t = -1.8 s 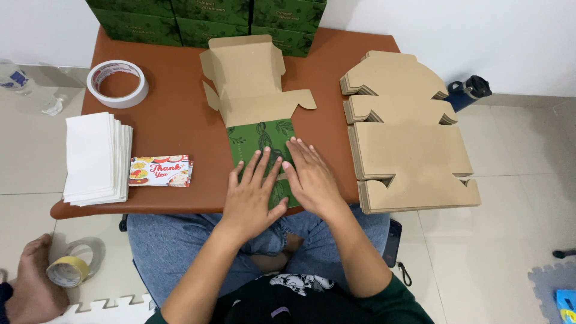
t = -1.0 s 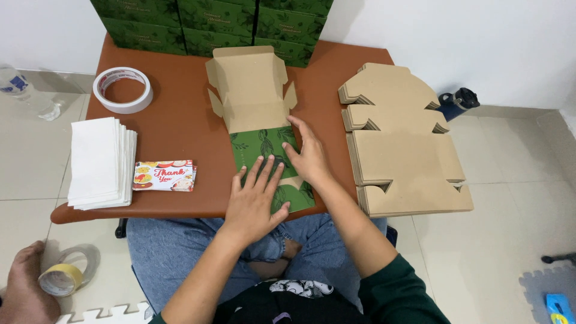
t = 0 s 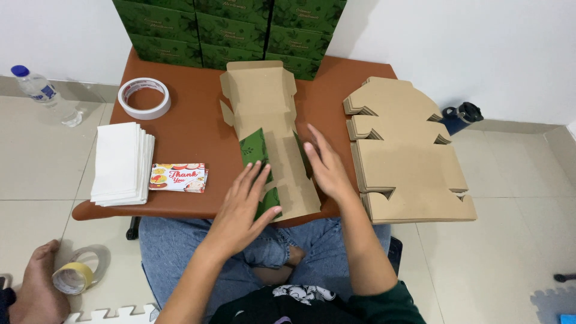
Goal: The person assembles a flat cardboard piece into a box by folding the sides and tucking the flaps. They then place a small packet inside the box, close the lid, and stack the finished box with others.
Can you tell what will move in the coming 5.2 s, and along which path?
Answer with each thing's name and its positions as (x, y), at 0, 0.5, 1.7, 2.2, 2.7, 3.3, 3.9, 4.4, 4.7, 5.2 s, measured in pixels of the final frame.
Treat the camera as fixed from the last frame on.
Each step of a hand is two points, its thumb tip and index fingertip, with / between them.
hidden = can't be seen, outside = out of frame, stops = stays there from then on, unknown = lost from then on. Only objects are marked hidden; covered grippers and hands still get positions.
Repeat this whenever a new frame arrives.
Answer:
green and brown cardboard box: (272, 148) (278, 147) (264, 136) (263, 134) (263, 133) (265, 131) (290, 149) (282, 148) stops
left hand: (282, 210)/(270, 166) (282, 224)/(274, 195) (277, 162)/(278, 167) (279, 162)/(279, 166) (276, 164)/(277, 171) (277, 176)/(279, 176) (251, 158)/(254, 166) (283, 204)/(286, 194) (274, 209)/(275, 206) (274, 207)/(274, 205)
right hand: (308, 144)/(308, 126) (334, 195)/(336, 203) (300, 188)/(298, 184) (299, 184)/(299, 180) (298, 181)/(298, 173) (305, 179)/(296, 166) (349, 206)/(336, 208) (308, 180)/(292, 175) (294, 184)/(293, 186) (286, 176)/(291, 179)

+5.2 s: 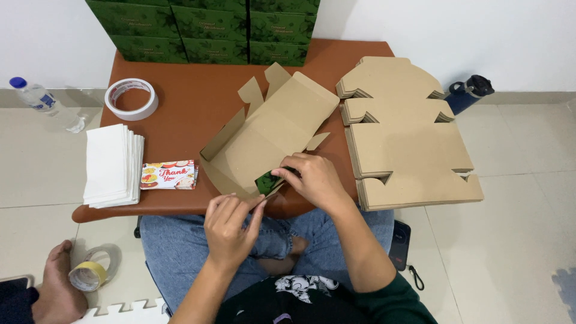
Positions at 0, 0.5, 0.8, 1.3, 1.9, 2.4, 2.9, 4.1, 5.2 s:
green and brown cardboard box: (265, 142) (266, 141) (266, 139) (264, 136) (261, 134) (261, 131) (264, 131) (285, 132) (280, 133)
left hand: (262, 201)/(262, 200) (267, 187)/(268, 188) (272, 184)/(274, 184) (269, 175)/(268, 172) (268, 174)/(267, 172) (270, 176)/(269, 175) (277, 184)/(270, 177) (282, 178)/(288, 167) (259, 155)/(258, 156)
right hand: (274, 169)/(280, 172) (287, 170)/(285, 178) (287, 169)/(278, 173) (325, 145)/(318, 131) (291, 157)/(287, 159) (282, 162)/(278, 166) (281, 169)/(273, 168) (316, 176)/(313, 171) (294, 172)/(290, 172)

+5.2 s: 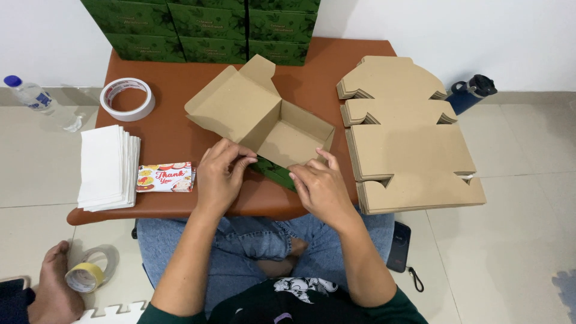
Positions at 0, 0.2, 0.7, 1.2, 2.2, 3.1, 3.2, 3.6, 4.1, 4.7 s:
green and brown cardboard box: (277, 133) (278, 134) (270, 134) (270, 139) (273, 146) (273, 146) (273, 146) (283, 137) (293, 136) (293, 136)
Thank You card: (165, 177) (165, 177) (165, 177) (165, 177) (171, 179) (171, 178) (173, 178) (177, 177) (177, 177) (190, 166)
left hand: (255, 156)/(255, 157) (258, 160)/(258, 162) (268, 166)/(269, 158) (282, 205)/(264, 164) (164, 195)/(161, 163) (164, 196)/(159, 166) (165, 197)/(160, 166) (169, 195)/(165, 165) (169, 195)/(166, 165) (181, 184)/(180, 148)
right hand: (292, 174)/(288, 173) (292, 175)/(288, 173) (284, 177)/(283, 174) (297, 193)/(289, 170) (176, 200)/(173, 159) (186, 206)/(180, 171) (224, 195)/(218, 166) (281, 189)/(264, 182) (249, 194)/(242, 171) (207, 183)/(199, 154)

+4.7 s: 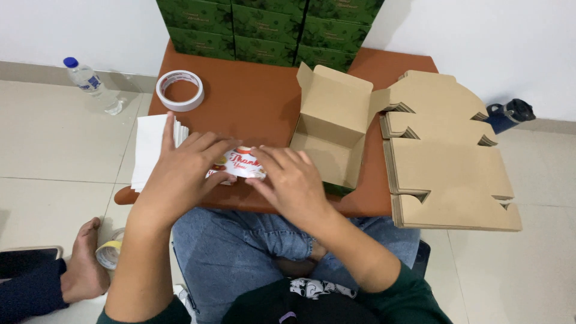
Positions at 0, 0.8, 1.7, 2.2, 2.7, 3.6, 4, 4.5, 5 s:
green and brown cardboard box: (333, 140) (333, 140) (333, 140) (337, 148) (339, 144) (343, 158) stops
Thank You card: (241, 163) (339, 163) (340, 163) (340, 163) (340, 163) (340, 163) (340, 163) (340, 163) hidden
left hand: (231, 179)/(234, 144) (322, 175)/(326, 148) (312, 102)/(310, 92) (305, 82)/(299, 82) (297, 98)/(297, 77) (315, 168)/(309, 125) (323, 151)/(325, 123) (313, 157)/(324, 128) (328, 171)/(334, 147)
right hand: (255, 181)/(252, 153) (348, 174)/(348, 156) (394, 113)/(395, 107) (389, 87)/(390, 83) (407, 113)/(414, 89) (377, 173)/(400, 142) (381, 172)/(400, 129) (385, 168)/(393, 135) (376, 182)/(383, 154)

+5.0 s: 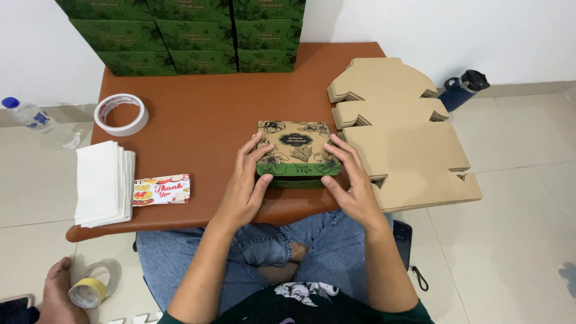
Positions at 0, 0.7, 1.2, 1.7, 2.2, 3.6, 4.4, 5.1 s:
green and brown cardboard box: (295, 155) (293, 149) (293, 147) (293, 146) (294, 147) (357, 26) (339, 25) (333, 31)
left hand: (270, 173)/(273, 148) (271, 175)/(279, 154) (271, 175)/(279, 156) (271, 174)/(279, 150) (271, 176)/(279, 151) (343, 59)/(346, 27) (314, 63)/(326, 31) (308, 59)/(314, 38)
right hand: (321, 177)/(324, 147) (326, 175)/(318, 156) (327, 174)/(314, 159) (326, 174)/(316, 158) (324, 176)/(320, 155) (377, 61)/(380, 30) (359, 62)/(361, 46) (361, 57)/(355, 46)

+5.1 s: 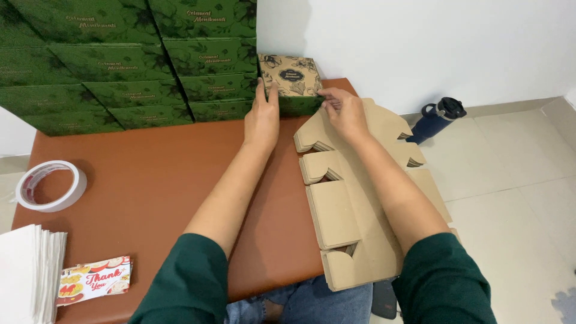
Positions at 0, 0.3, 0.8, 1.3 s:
left hand: (269, 107)/(273, 86) (270, 99)/(271, 90) (267, 100)/(273, 83) (317, 207)/(303, 173)
right hand: (326, 103)/(318, 93) (322, 101)/(315, 95) (320, 97)/(321, 80) (415, 165)/(439, 156)

